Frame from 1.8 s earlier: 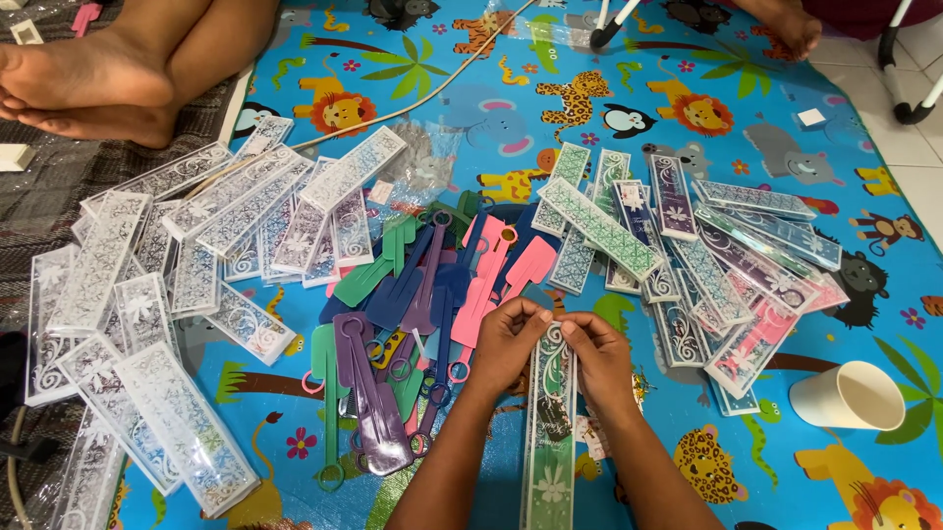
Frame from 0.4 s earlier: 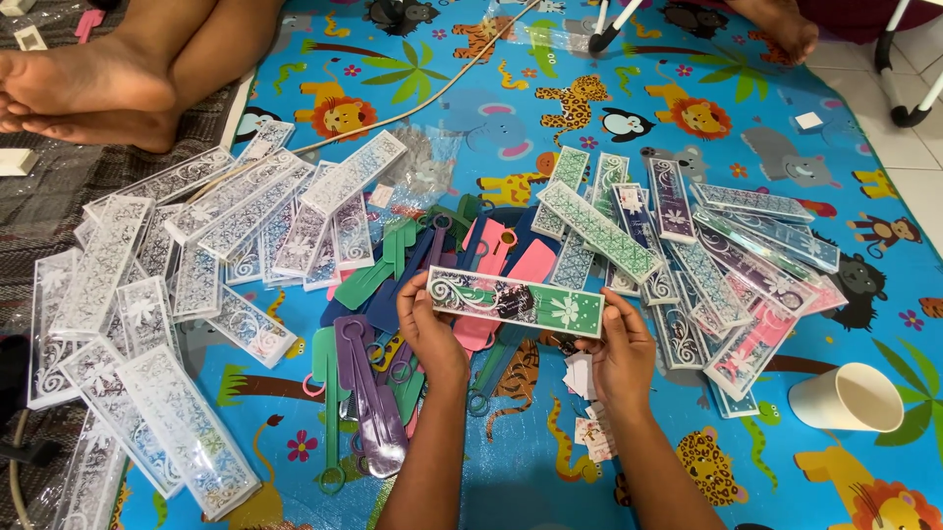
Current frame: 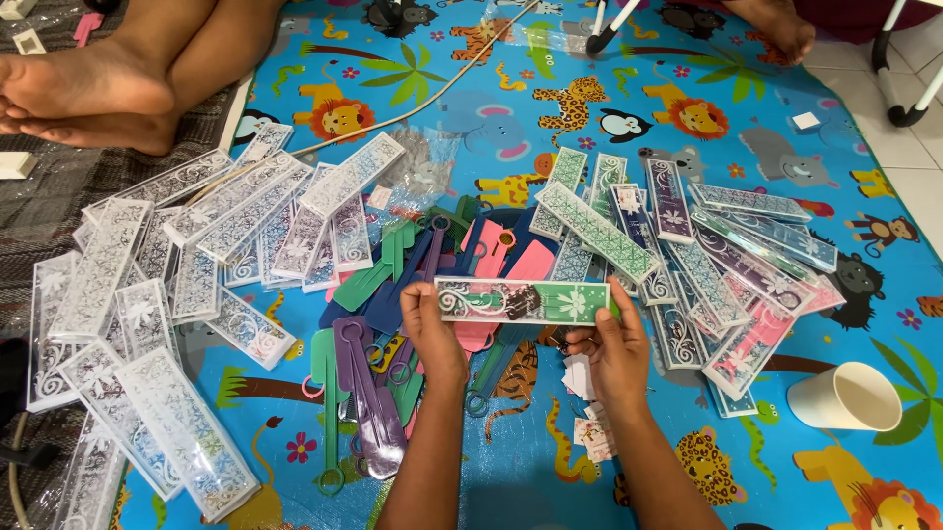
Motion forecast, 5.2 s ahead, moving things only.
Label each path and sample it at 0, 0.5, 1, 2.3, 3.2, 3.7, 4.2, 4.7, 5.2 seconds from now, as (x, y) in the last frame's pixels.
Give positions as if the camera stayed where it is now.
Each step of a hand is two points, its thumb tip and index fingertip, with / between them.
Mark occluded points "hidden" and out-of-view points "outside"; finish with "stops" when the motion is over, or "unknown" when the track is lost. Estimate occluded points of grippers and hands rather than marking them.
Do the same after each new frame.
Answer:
clear floral case with green insert: (522, 302) (532, 301) (535, 301) (584, 301) (599, 273) (492, 301) (521, 288) (559, 289) (552, 297)
left hand: (425, 291)/(430, 290) (441, 286)/(474, 278) (441, 281)/(488, 262) (489, 298)/(513, 284) (548, 345)/(549, 311) (537, 345)/(542, 301) (445, 292)/(431, 258) (485, 297)/(466, 268) (460, 291)/(455, 267)
right hand: (605, 313)/(614, 282) (619, 309)/(621, 283) (606, 311)/(615, 283) (637, 313)/(634, 291) (538, 362)/(535, 355) (571, 354)/(555, 354) (606, 315)/(588, 319) (633, 317)/(655, 283) (618, 320)/(651, 285)

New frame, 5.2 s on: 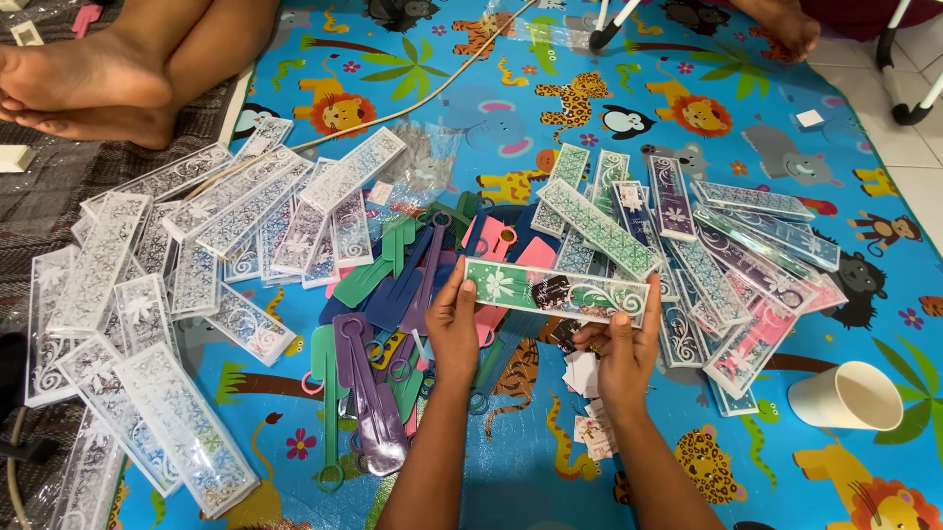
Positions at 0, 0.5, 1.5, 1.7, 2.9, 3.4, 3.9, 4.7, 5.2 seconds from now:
clear floral case with green insert: (557, 291) (543, 296) (541, 305) stops
left hand: (465, 285)/(460, 261) (451, 280)/(445, 266) (440, 282)/(441, 276) (445, 281)/(442, 270) (447, 281)/(445, 270) stops
right hand: (623, 315)/(656, 280) (611, 320)/(645, 281) (605, 343)/(648, 307) (608, 338)/(649, 302) stops

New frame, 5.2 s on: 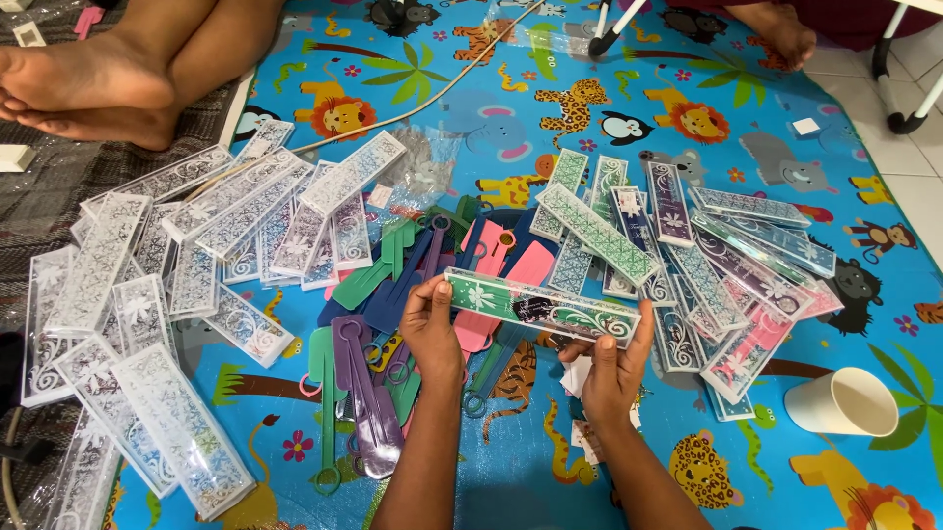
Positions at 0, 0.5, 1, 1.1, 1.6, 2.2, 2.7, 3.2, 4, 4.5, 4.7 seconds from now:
clear floral case with green insert: (542, 308) (540, 304) (678, 246) (662, 247) (668, 222) (615, 294) (598, 292) (580, 309) stops
left hand: (447, 284)/(446, 277) (449, 284)/(445, 275) (469, 296)/(475, 278) (475, 295)/(479, 279) (492, 298)/(500, 285) (524, 316)/(533, 304) (528, 317)/(538, 307) (498, 306)/(493, 275) stops
right hand: (609, 340)/(648, 304) (613, 330)/(641, 298) (680, 306)/(711, 301) (673, 305)/(693, 291) (679, 285)/(713, 256) (694, 329)/(702, 306) (675, 319)/(682, 299) (670, 319)/(672, 291) (679, 315)/(682, 290) (652, 312)/(678, 282) (649, 311)/(678, 280)

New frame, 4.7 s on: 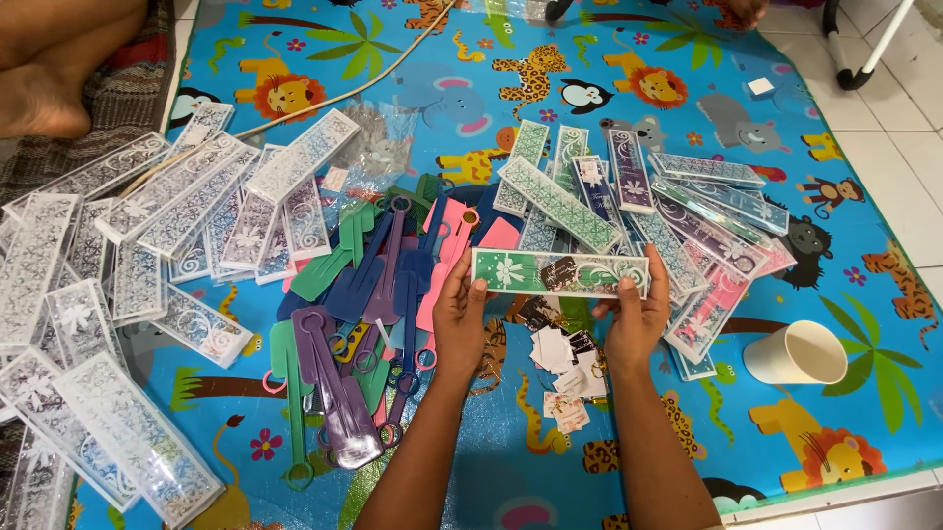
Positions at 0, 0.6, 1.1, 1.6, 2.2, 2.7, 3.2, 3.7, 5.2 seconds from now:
clear floral case with green insert: (560, 274) (554, 271) (555, 272) (553, 271) (556, 272) (837, 100) (578, 257) (574, 283) (578, 277)
left hand: (478, 281)/(466, 249) (471, 279)/(459, 248) (470, 277)/(460, 246) (470, 278)/(459, 248) (473, 280)/(461, 249) (473, 283)/(465, 253) (479, 283)/(482, 260) (488, 287)/(490, 267) (486, 287)/(489, 266)
right hand: (627, 278)/(653, 246) (621, 277)/(649, 243) (620, 276)/(652, 241) (619, 278)/(650, 243) (645, 277)/(650, 245) (822, 193)/(845, 197) (634, 290)/(655, 265) (648, 292)/(660, 267) (646, 292)/(668, 265)

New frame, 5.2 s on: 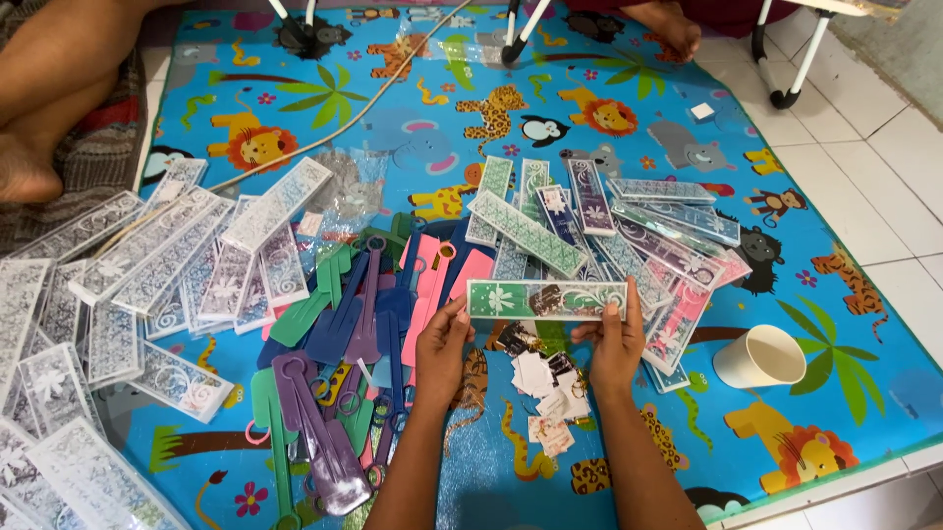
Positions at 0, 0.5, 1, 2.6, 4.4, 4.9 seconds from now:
clear floral case with green insert: (548, 300) (555, 304) (552, 310) (613, 262) (559, 197) (559, 197)
right hand: (612, 309)/(630, 282) (622, 308)/(639, 282) (619, 310)/(635, 283) (642, 305)/(706, 301) unknown

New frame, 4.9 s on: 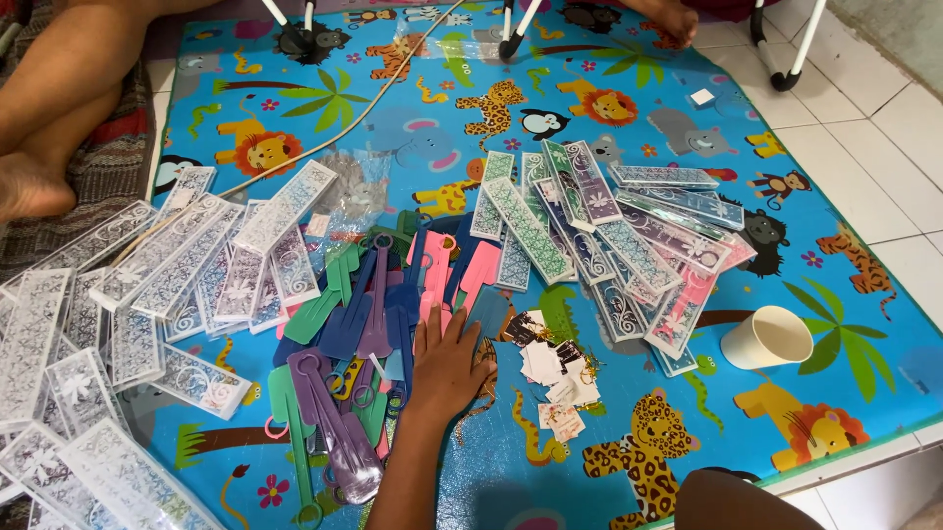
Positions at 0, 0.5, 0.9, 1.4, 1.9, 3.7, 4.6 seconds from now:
blue plastic paddle with ring end: (489, 312) (489, 312) (489, 312) (452, 295) (576, 288) (566, 309) (574, 320)
clear case with white lace pattern: (187, 258) (187, 258) (187, 258) (187, 258) (187, 258) (187, 258) (160, 264)
left hand: (493, 361)/(476, 325) (473, 347)/(460, 319) (467, 353)/(454, 330) (470, 321)/(458, 305) (446, 276)/(447, 265) (63, 413)/(18, 385) (157, 301)/(151, 300)

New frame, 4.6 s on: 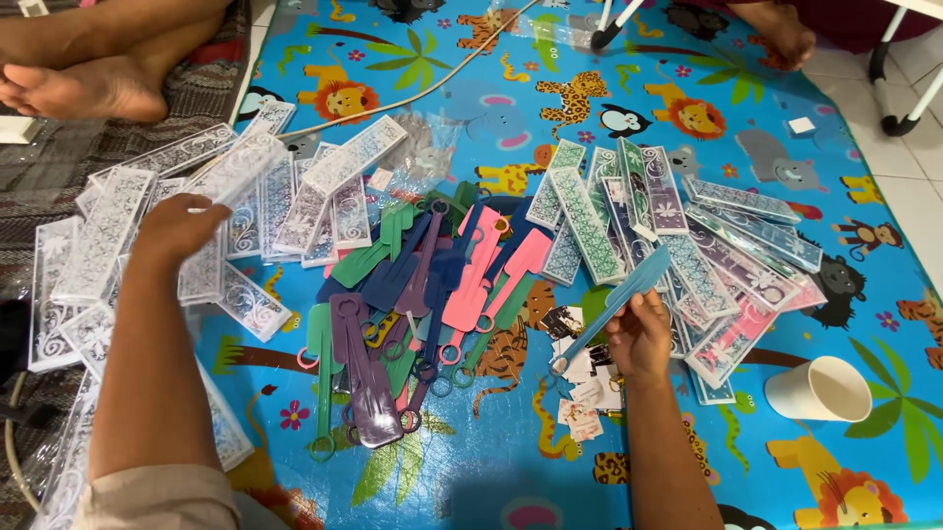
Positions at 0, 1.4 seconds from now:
blue plastic paddle with ring end: (620, 299) (578, 296)
clear case with white lace pattern: (236, 177) (473, 276)
left hand: (228, 209)/(221, 209) (546, 303)/(534, 265)
right hand: (633, 296)/(629, 294) (550, 309)/(571, 276)

